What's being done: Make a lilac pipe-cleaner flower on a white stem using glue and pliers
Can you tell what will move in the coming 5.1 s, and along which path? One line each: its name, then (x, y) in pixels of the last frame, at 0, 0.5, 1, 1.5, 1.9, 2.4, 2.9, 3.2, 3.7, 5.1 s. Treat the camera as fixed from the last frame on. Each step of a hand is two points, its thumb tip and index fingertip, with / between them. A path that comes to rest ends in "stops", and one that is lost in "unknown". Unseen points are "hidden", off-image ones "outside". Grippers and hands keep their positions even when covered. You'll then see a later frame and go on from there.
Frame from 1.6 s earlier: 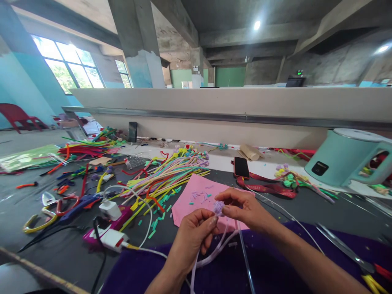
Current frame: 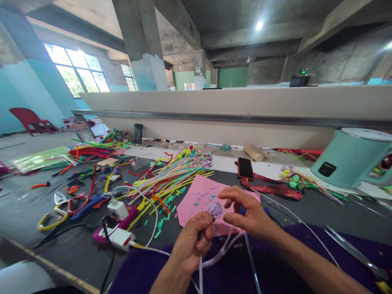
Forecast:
lilac pipe-cleaner flower with stem: (214, 212) (219, 220) (219, 217) (204, 212) (211, 209) (208, 211) (208, 213) (212, 210) (213, 210) (206, 218)
left hand: (212, 217)/(208, 226) (217, 222)/(214, 228) (216, 222)/(212, 231) (205, 212)/(207, 211) (212, 213)/(217, 209) (211, 214)/(213, 212) (211, 215)/(212, 211) (212, 216)/(215, 210) (213, 215)/(219, 217) (207, 217)/(208, 215)
right hand: (225, 217)/(218, 201) (225, 220)/(217, 215) (229, 215)/(218, 206) (212, 226)/(212, 234) (212, 223)/(217, 236) (212, 225)/(216, 235) (213, 228)/(216, 237) (212, 224)/(217, 236) (214, 220)/(220, 232) (211, 226)/(210, 238)

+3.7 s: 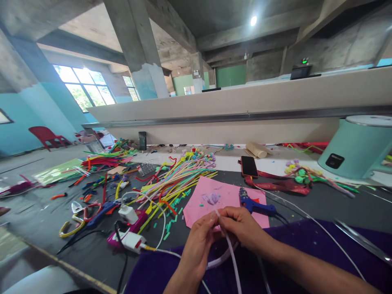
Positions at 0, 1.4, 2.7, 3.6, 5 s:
lilac pipe-cleaner flower with stem: (216, 210) (210, 218) (215, 215) (214, 215) (212, 218)
left hand: (216, 215)/(222, 216) (211, 216)/(212, 215) (215, 216)/(218, 217) stops
right hand: (217, 219)/(224, 231) (215, 225)/(215, 238) (219, 223)/(216, 236) (219, 224)/(216, 239) (216, 224)/(212, 242)

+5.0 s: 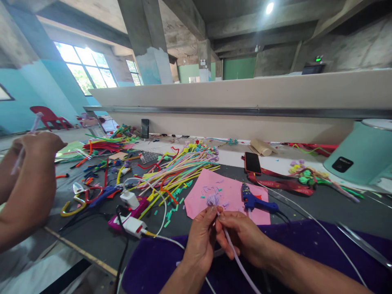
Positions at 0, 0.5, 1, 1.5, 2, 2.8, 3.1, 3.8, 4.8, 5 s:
lilac pipe-cleaner flower with stem: (216, 210) (216, 210) (216, 210) (220, 213) (223, 213) (218, 208) (219, 209) (220, 212) (216, 207) (221, 203)
left hand: (216, 208)/(221, 210) (218, 209)/(220, 210) (217, 209)/(219, 210) (222, 215)/(224, 218) (224, 216)/(226, 218) (219, 210)/(222, 216) (219, 209)/(222, 214) (220, 212)/(223, 217) (216, 209)/(218, 209) (222, 212)/(222, 204)
right hand: (220, 216)/(215, 233) (220, 218)/(215, 233) (218, 225)/(216, 238) (232, 216)/(229, 214) (232, 214)/(233, 219) (233, 203)/(238, 217) (233, 205)/(236, 216) (236, 203)/(234, 205) (221, 221)/(225, 221) (223, 213)/(227, 221)

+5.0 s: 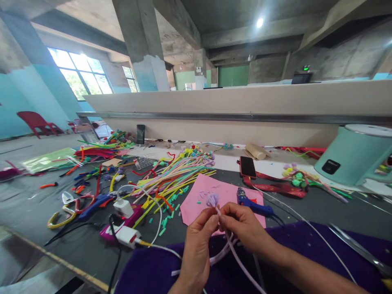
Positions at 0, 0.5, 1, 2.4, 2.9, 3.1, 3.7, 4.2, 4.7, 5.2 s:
lilac pipe-cleaner flower with stem: (216, 208) (215, 210) (210, 214) (220, 202) (207, 213) (204, 213) (207, 214) (213, 218) (216, 219) (217, 220)
left hand: (217, 217)/(218, 209) (215, 217)/(217, 212) (213, 217)/(213, 212) (211, 215)/(215, 230) (212, 214)/(213, 216) (210, 214)/(210, 216) (210, 214)/(210, 218) (217, 222)/(214, 224) (219, 224)/(215, 230) (221, 226)/(219, 229)
right hand: (218, 218)/(222, 226) (221, 218)/(221, 227) (217, 221)/(217, 231) (226, 205)/(223, 215) (217, 218)/(212, 233) (216, 220)/(212, 233) (212, 227)/(213, 239) (227, 209)/(225, 212) (226, 210)/(227, 217) (225, 210)/(227, 216)

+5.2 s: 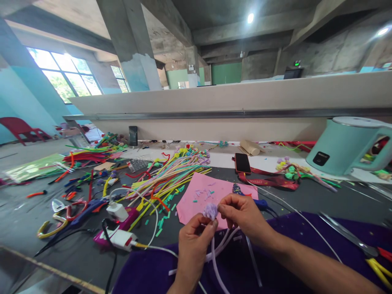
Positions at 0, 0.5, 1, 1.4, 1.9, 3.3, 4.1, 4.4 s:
lilac pipe-cleaner flower with stem: (211, 217) (211, 216) (211, 215) (209, 216) (202, 212) (204, 216) (201, 216) (207, 207)
left hand: (216, 223)/(214, 226) (214, 220)/(212, 228) (213, 218)/(213, 223) (209, 217)/(211, 221) (201, 213)/(204, 212) (204, 216)/(207, 218) (202, 217)/(204, 220) (202, 214)/(211, 209)
right hand: (219, 207)/(221, 213) (224, 199)/(225, 206) (220, 207)/(216, 209) (226, 197)/(223, 197) (208, 223)/(212, 232) (209, 232)/(213, 239) (208, 230)/(214, 238) (210, 223)/(215, 232)

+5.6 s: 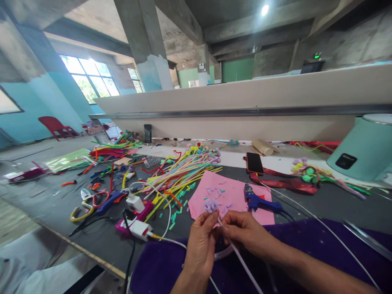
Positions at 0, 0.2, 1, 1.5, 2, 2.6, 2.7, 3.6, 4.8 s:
lilac pipe-cleaner flower with stem: (215, 212) (215, 213) (220, 218) (208, 209) (230, 202) (252, 173) (256, 169) (231, 197) (235, 203)
left hand: (218, 215)/(217, 213) (218, 215)/(216, 212) (223, 220)/(224, 216) (209, 210)/(211, 210) (227, 212)/(232, 208) (232, 222)/(232, 228) (235, 229)/(234, 239) (232, 195)/(232, 196) (238, 202)/(238, 202)
right hand: (221, 228)/(227, 236) (220, 228)/(228, 237) (229, 215)/(229, 217) (228, 221)/(233, 232) (228, 212)/(235, 223) (249, 180)/(249, 188) (253, 177)/(253, 184) (236, 203)/(242, 216) outside

